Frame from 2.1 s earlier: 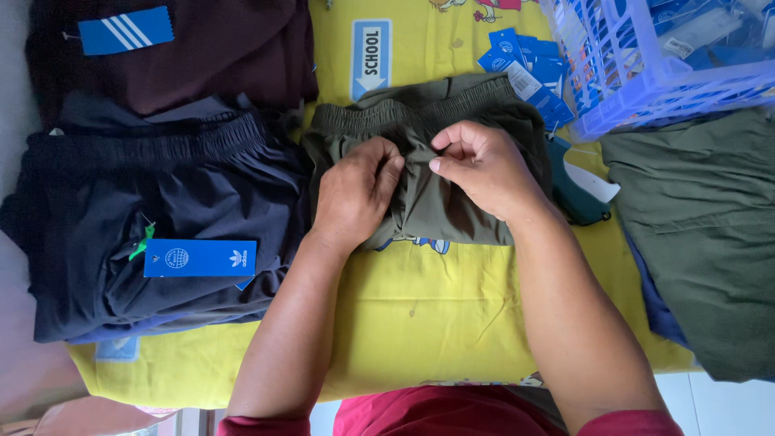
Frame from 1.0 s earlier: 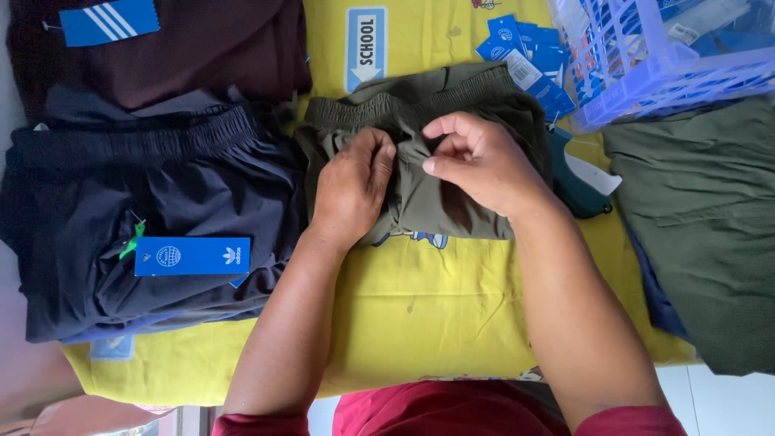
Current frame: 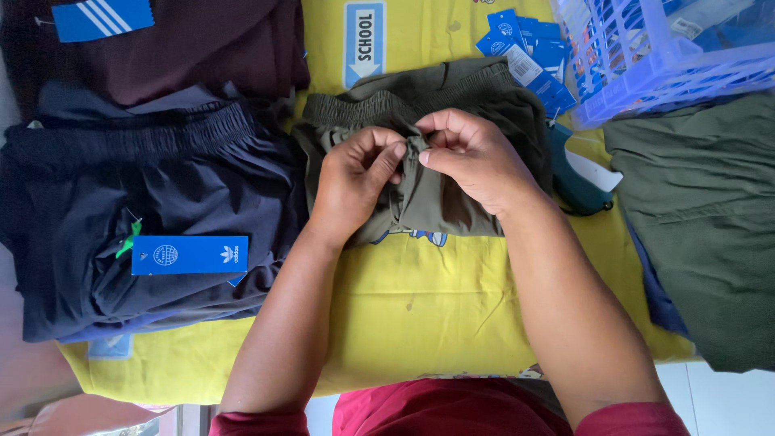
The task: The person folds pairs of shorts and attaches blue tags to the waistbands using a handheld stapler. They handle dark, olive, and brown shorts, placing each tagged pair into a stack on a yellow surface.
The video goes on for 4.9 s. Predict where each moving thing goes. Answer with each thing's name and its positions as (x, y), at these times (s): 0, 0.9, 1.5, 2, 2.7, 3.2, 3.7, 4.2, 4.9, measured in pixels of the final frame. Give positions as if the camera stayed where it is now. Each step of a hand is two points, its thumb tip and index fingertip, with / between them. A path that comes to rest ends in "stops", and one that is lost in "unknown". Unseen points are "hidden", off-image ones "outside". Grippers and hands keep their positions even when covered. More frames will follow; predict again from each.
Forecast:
blue hang tag with barcode: (539, 80) (539, 80) (528, 67) (524, 67) (411, 131) (435, 130) (431, 140) (439, 178) (433, 178)
left hand: (398, 146)/(404, 149) (396, 157)/(397, 129) (393, 153)/(382, 126) (394, 148)/(375, 130) (401, 160)/(382, 127) (391, 157)/(375, 124) (403, 168)/(381, 131) (402, 169)/(387, 124) (397, 170)/(386, 132)
right hand: (422, 158)/(416, 128) (424, 160)/(418, 129) (527, 72)/(527, 45) (534, 82)/(537, 40) (428, 119)/(430, 132) (445, 119)/(446, 122) (440, 141)/(457, 66) (430, 162)/(420, 153) (418, 165)/(407, 163)

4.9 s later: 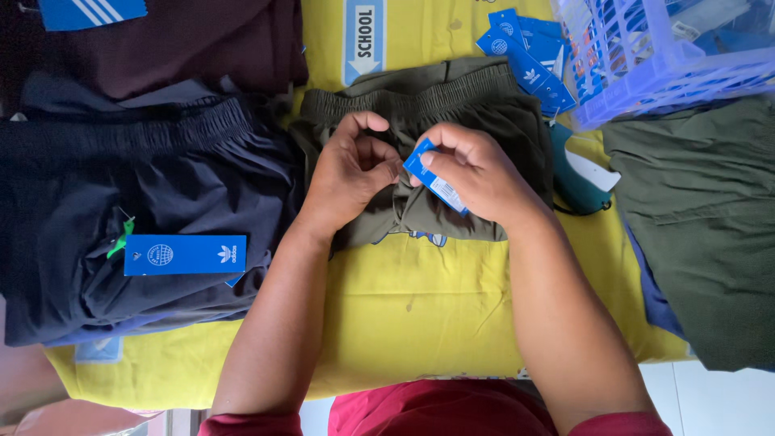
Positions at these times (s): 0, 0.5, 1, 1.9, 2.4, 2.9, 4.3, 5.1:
blue hang tag with barcode: (438, 177) (435, 181) (432, 177) (439, 176) (435, 179) (423, 169) (420, 168) (421, 177)
teal tagging gun: (580, 173) (580, 173) (580, 173) (572, 162) (490, 188) (447, 203) (448, 204) (454, 209)
left hand: (399, 168)/(388, 130) (399, 167)/(390, 127) (403, 178)/(394, 132) (404, 165)/(377, 123) (405, 167)/(379, 122) (408, 169)/(386, 117) (385, 153)/(370, 107) (410, 182)/(383, 101)
right hand: (421, 164)/(410, 161) (416, 167)/(410, 155) (415, 169)/(401, 154) (566, 196)/(580, 137) (502, 223)/(497, 158) (471, 200)/(451, 176) (456, 192)/(450, 175) (450, 189)/(445, 180)

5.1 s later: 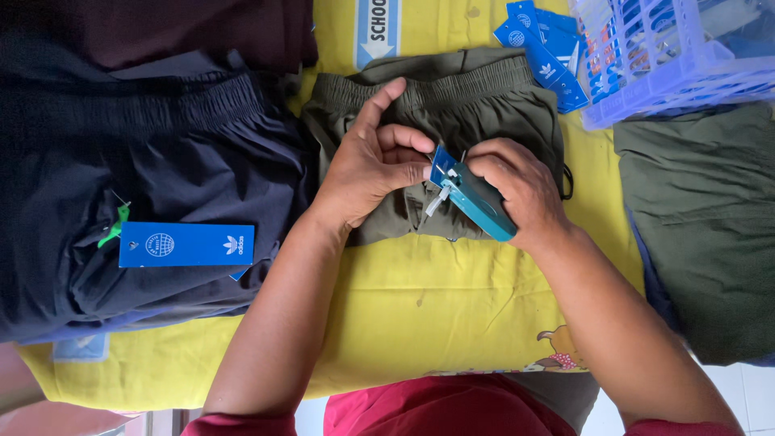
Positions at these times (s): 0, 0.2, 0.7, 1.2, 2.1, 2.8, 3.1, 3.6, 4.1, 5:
blue hang tag with barcode: (444, 167) (445, 166) (445, 171) (448, 175) (454, 179) (454, 186) (453, 181) (448, 158) (459, 169) (452, 165)
teal tagging gun: (478, 202) (481, 202) (483, 202) (483, 205) (491, 207) (491, 211) (491, 208) (486, 189) (573, 144) (634, 194)
left hand: (432, 172)/(403, 86) (433, 171)/(398, 82) (438, 180)/(417, 83) (438, 191)/(421, 87) (441, 186)/(429, 93) (444, 192)/(425, 92) (445, 188)/(425, 89) (435, 180)/(409, 73) (415, 166)/(420, 119) (379, 126)/(320, 62)
right hand: (470, 181)/(465, 172) (470, 180)/(466, 172) (465, 195)/(462, 176) (461, 185)/(467, 177) (470, 181)/(473, 182) (470, 189)/(489, 195) (472, 182)/(487, 193) (471, 181)/(478, 166) (572, 163)/(587, 129) (554, 124)/(582, 85)

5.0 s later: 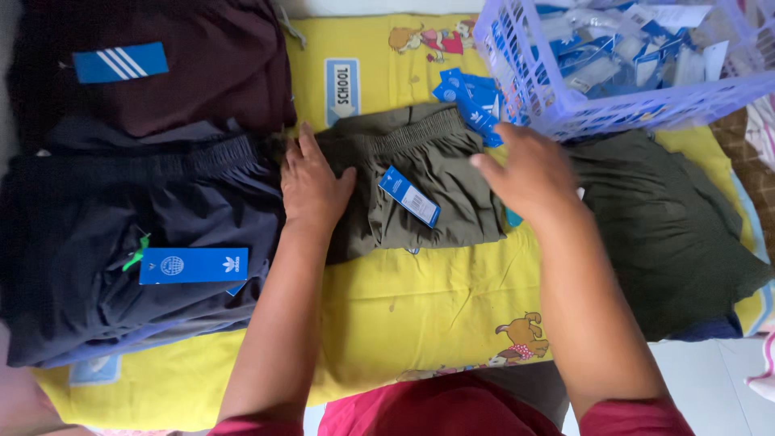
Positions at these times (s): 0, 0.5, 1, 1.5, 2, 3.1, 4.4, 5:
olive green shorts: (406, 182) (406, 184) (383, 195) (139, 227) (145, 236) (204, 207) hidden hidden
blue hang tag with barcode: (409, 196) (412, 199) (392, 238) (134, 268) (158, 257) hidden hidden hidden
left hand: (350, 171)/(301, 126) (360, 168)/(337, 161) (312, 185)/(296, 157) (46, 208)/outside (115, 215)/(81, 174) (238, 241)/(178, 166) (611, 262)/(626, 213) (655, 260)/(673, 229)
right hand: (479, 158)/(498, 130) (436, 156)/(457, 128) (432, 151)/(430, 126) (215, 180)/(229, 156) (169, 253)/(169, 173) (439, 216)/(446, 174) (651, 278)/(667, 238) (621, 299)/(665, 253)

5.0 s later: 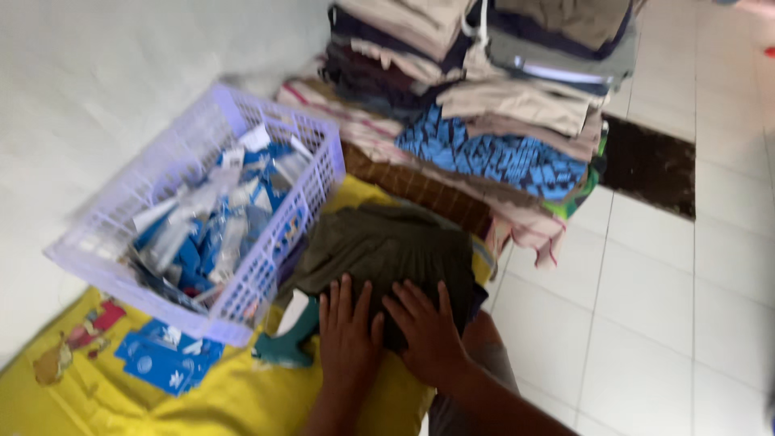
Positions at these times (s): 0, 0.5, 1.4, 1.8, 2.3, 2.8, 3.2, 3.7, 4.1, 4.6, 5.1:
stack of folded shorts with brown pair on top: (567, 30) (567, 30) (567, 30) (567, 30) (567, 30) (567, 30) outside outside outside (555, 14) (561, 39)
left hand: (380, 315)/(368, 285) (380, 315)/(367, 282) (412, 278)/(397, 249) (407, 201)/(407, 199) (434, 136)/(433, 137) (482, 82)/(477, 85) (502, 42)/(489, 64) (522, 31)/(506, 56) (482, 70)/(488, 68) (469, 74)/(466, 79) (449, 97)/(468, 108)
right hand: (401, 348)/(384, 299) (406, 327)/(387, 295) (439, 217)/(444, 200) (471, 168)/(464, 179) (506, 137)/(497, 142) (555, 83)/(541, 90) (586, 62)/(568, 84) (597, 44)/(573, 70) (569, 63)/(561, 66) (561, 90)/(555, 100) (550, 118)/(550, 116)

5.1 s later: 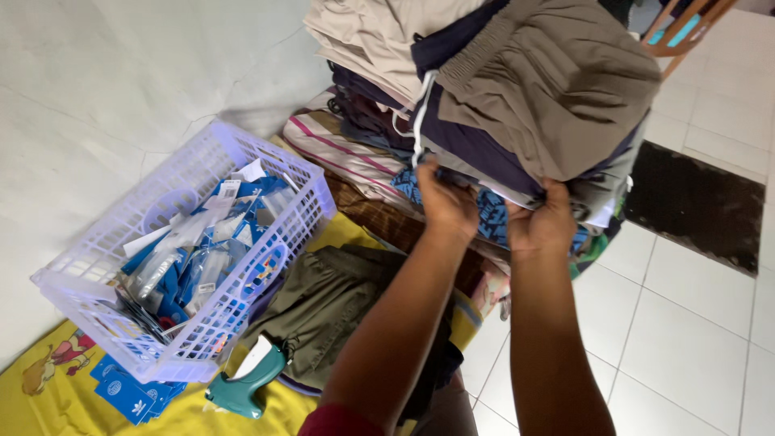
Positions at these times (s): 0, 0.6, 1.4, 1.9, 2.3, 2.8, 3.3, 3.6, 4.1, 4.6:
stack of folded shorts with brown pair on top: (539, 103) (471, 182) (356, 294) (364, 285) (344, 326) (394, 298) (396, 325) (389, 321) (377, 320) (377, 320)
left hand: (429, 148)/(453, 159) (359, 204)/(404, 193) (216, 322)/(289, 285) (278, 301)/(301, 290) (246, 340)/(273, 319) (319, 231)/(336, 210) (361, 338)/(345, 270) (351, 351)/(335, 278) (356, 373)/(312, 310) (340, 370)/(298, 313)
right hand: (546, 174)/(549, 170) (486, 269)/(499, 251) (328, 366)/(364, 335) (387, 376)/(385, 366) (455, 315)/(431, 306) (430, 377)/(461, 346) (409, 382)/(439, 351) (398, 401)/(423, 368) (349, 378)/(365, 311) (313, 416)/(335, 336)

